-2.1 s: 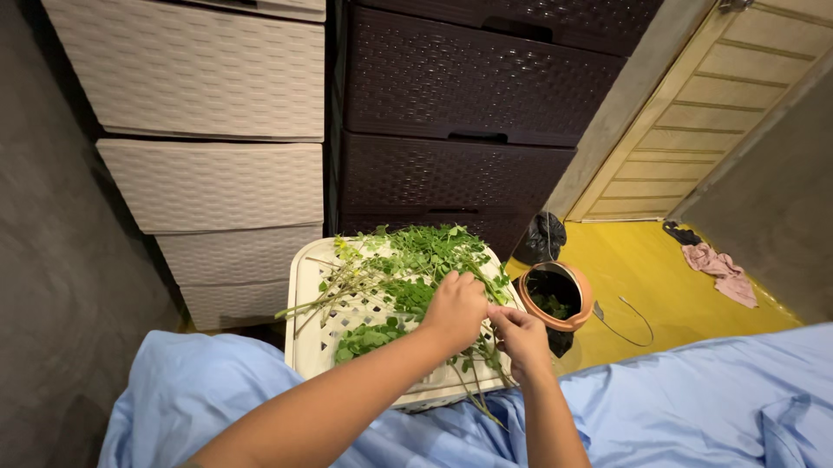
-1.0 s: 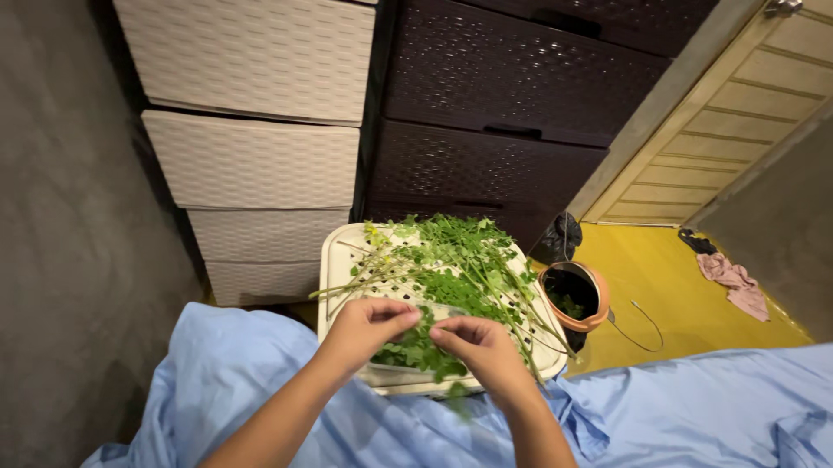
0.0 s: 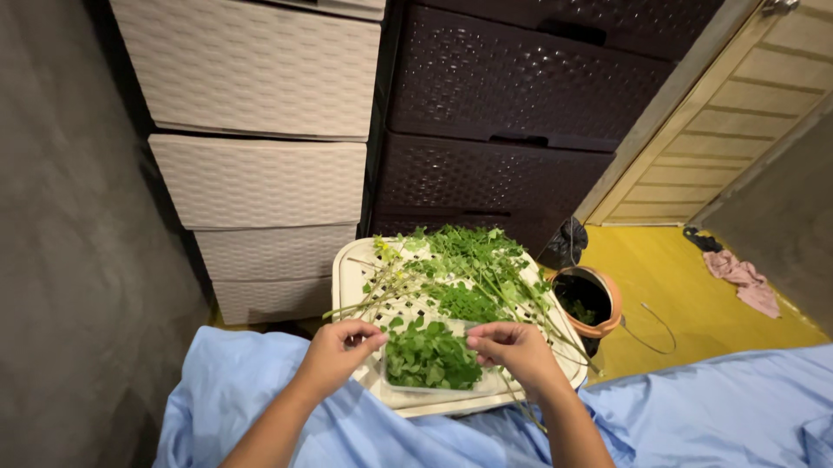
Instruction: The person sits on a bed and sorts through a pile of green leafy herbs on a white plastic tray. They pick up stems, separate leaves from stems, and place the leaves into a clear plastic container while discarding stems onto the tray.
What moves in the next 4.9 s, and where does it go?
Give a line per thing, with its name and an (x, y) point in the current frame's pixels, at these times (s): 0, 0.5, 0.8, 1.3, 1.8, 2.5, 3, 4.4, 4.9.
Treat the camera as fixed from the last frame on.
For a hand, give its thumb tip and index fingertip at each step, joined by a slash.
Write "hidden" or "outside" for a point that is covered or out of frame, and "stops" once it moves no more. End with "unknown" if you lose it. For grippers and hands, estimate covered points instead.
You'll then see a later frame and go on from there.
right hand: (472, 343)/(470, 337) (470, 346)/(466, 348) (471, 356)/(476, 354) (480, 357)/(485, 342) (471, 367)/(477, 366) (475, 357)/(477, 352) (467, 345)/(469, 345) (441, 343)/(444, 338) (454, 330)/(458, 326)

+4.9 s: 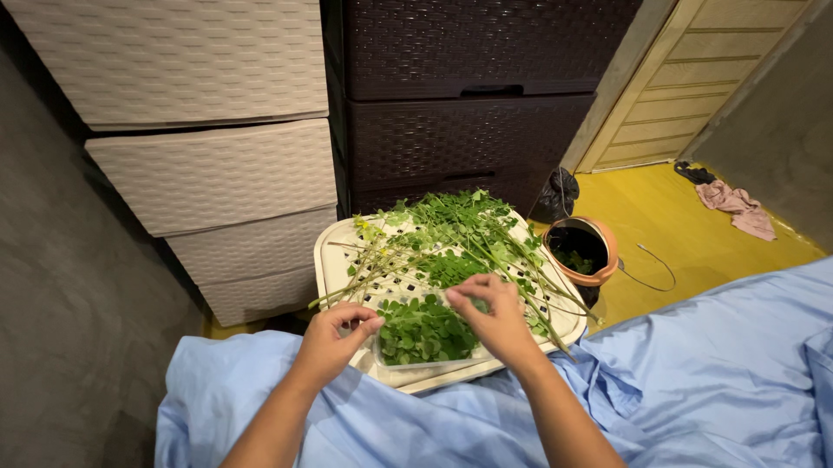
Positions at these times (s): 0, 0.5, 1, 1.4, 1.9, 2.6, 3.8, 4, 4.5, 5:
left hand: (379, 323)/(377, 321) (378, 321)/(377, 318) (383, 325)/(380, 321) (382, 324)/(380, 320) (384, 326)/(382, 323) (373, 332)/(368, 327) (401, 323)/(395, 318) (404, 326)/(396, 323) stops
right hand: (446, 300)/(451, 295) (440, 337)/(449, 333) (431, 333)/(439, 328) (432, 335)/(434, 315) (430, 330)/(440, 326) (425, 335)/(429, 328) (455, 305)/(461, 301) (442, 306)/(446, 303) (440, 312)/(443, 303) (444, 305)/(444, 301)

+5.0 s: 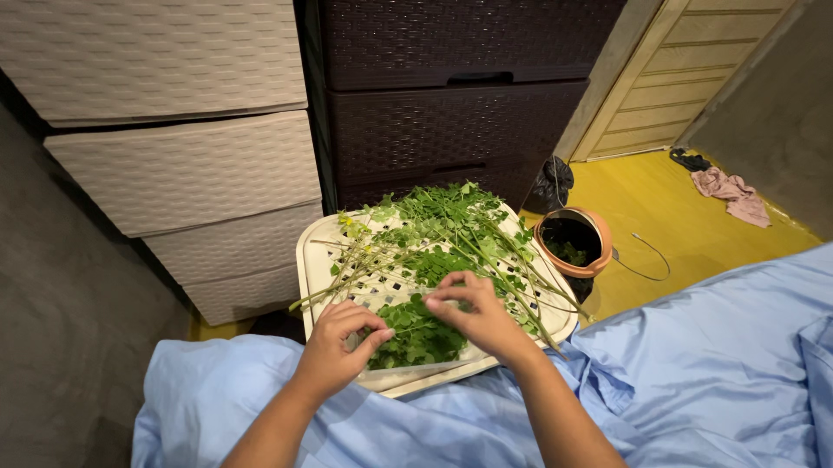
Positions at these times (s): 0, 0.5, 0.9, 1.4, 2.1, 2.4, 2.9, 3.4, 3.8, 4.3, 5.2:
leafy green sprig: (416, 328) (417, 328) (417, 332) (419, 335) (406, 327) (408, 322) (396, 312) stops
left hand: (389, 336)/(381, 332) (390, 335)/(382, 332) (391, 337)/(383, 333) (392, 339)/(384, 337) (391, 332)/(386, 330) (386, 324)/(383, 324) (371, 312)/(365, 311) (372, 312)/(365, 309) (373, 309)/(366, 307) (374, 312)/(368, 310) (378, 314)/(370, 313)
right hand: (430, 309)/(430, 305) (424, 314)/(425, 309) (420, 303)/(426, 302) (409, 308)/(415, 306) (403, 328)/(409, 324) (424, 298)/(427, 298) (423, 316)/(432, 314) (417, 330)/(425, 327) (420, 336)/(424, 319) (414, 326)/(418, 320) (395, 322)/(404, 319)

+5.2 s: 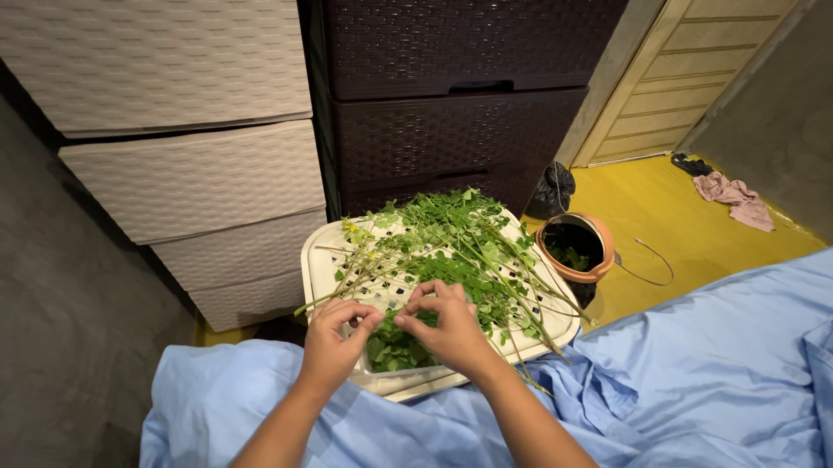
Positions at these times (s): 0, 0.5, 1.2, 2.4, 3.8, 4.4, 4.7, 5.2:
leafy green sprig: (392, 316) (393, 316) (371, 292) hidden hidden hidden hidden hidden
branched leafy herb stem: (501, 328) (501, 328) (501, 328) (501, 315) (500, 311) (430, 344) (410, 350) (401, 359)
left hand: (380, 317)/(372, 316) (378, 316)/(371, 314) (355, 294)/(351, 290) (432, 331)/(429, 320) (468, 344)/(468, 344) (414, 351)/(409, 340) (404, 346)/(399, 339) (404, 356)/(396, 352)
right hand: (396, 325)/(405, 322) (403, 324)/(410, 322) (444, 327)/(442, 322) (506, 327)/(515, 328) (492, 318)/(492, 309) (442, 346)/(437, 310) (438, 340)/(439, 332) (428, 351)/(425, 344)

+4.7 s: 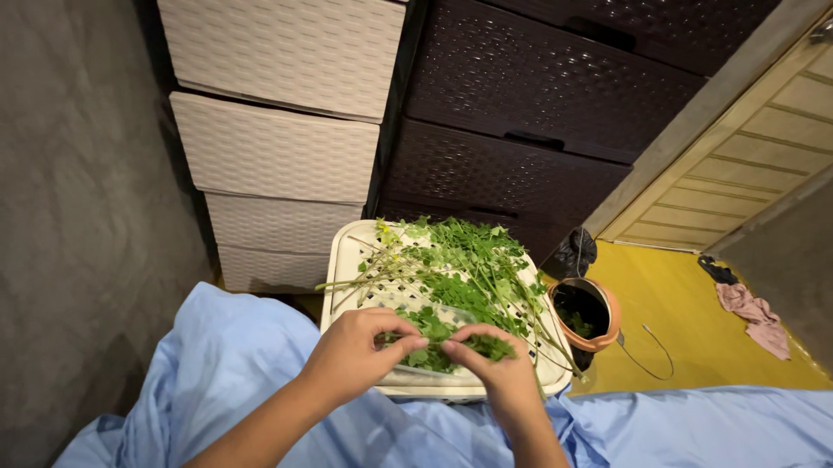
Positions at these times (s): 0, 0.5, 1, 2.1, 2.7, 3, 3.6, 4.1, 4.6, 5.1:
branched leafy herb stem: (442, 343) (432, 351) (423, 351) (420, 347) (422, 325) (413, 310) (422, 311) (409, 307) (433, 356) (424, 384)
left hand: (422, 345)/(417, 338) (418, 354)/(410, 349) (397, 346)/(387, 342) (393, 333)/(389, 332) (390, 308)/(387, 309) (366, 295)/(361, 296) (401, 302)/(396, 303) (371, 296)/(368, 297) (411, 340)/(404, 336) (415, 371)/(413, 366)
right hand: (448, 351)/(450, 345) (436, 358)/(434, 351) (467, 334)/(464, 332) (429, 329)/(426, 324) (430, 332)/(428, 325) (455, 330)/(454, 323) (422, 320)/(421, 314) (446, 337)/(447, 310) (427, 328)/(420, 302) (438, 360)/(435, 353)

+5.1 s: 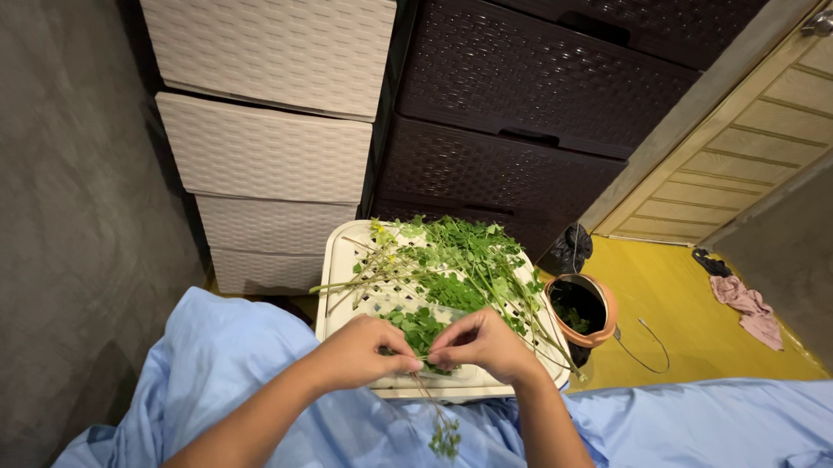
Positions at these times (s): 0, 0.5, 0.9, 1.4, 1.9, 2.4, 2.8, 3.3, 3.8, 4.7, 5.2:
branched leafy herb stem: (424, 383) (409, 385) (410, 380) (418, 374) (417, 365) (418, 335) (421, 331) (396, 310) (423, 268) hidden hidden
small leaf sprig: hidden hidden hidden hidden hidden hidden (424, 257) (424, 257) (424, 257) (439, 324) (447, 332)
left hand: (415, 370)/(413, 366) (394, 361)/(392, 364) (390, 359)/(389, 361) (399, 359)/(398, 358) (394, 341)/(394, 341) (407, 339)/(406, 332) (413, 331)/(404, 329) (387, 310)/(381, 307) (420, 262)/(412, 261) (423, 329)/(426, 320) (441, 336)/(444, 326)
right hand: (438, 359)/(435, 352) (473, 349)/(470, 345) (452, 328)/(448, 312) (427, 335)/(422, 322) (447, 329)/(442, 311) (428, 340)/(425, 333) (433, 337)/(429, 329) (456, 329)/(452, 325) (464, 328)/(452, 316) (453, 338)/(451, 313) (450, 337)/(457, 321)

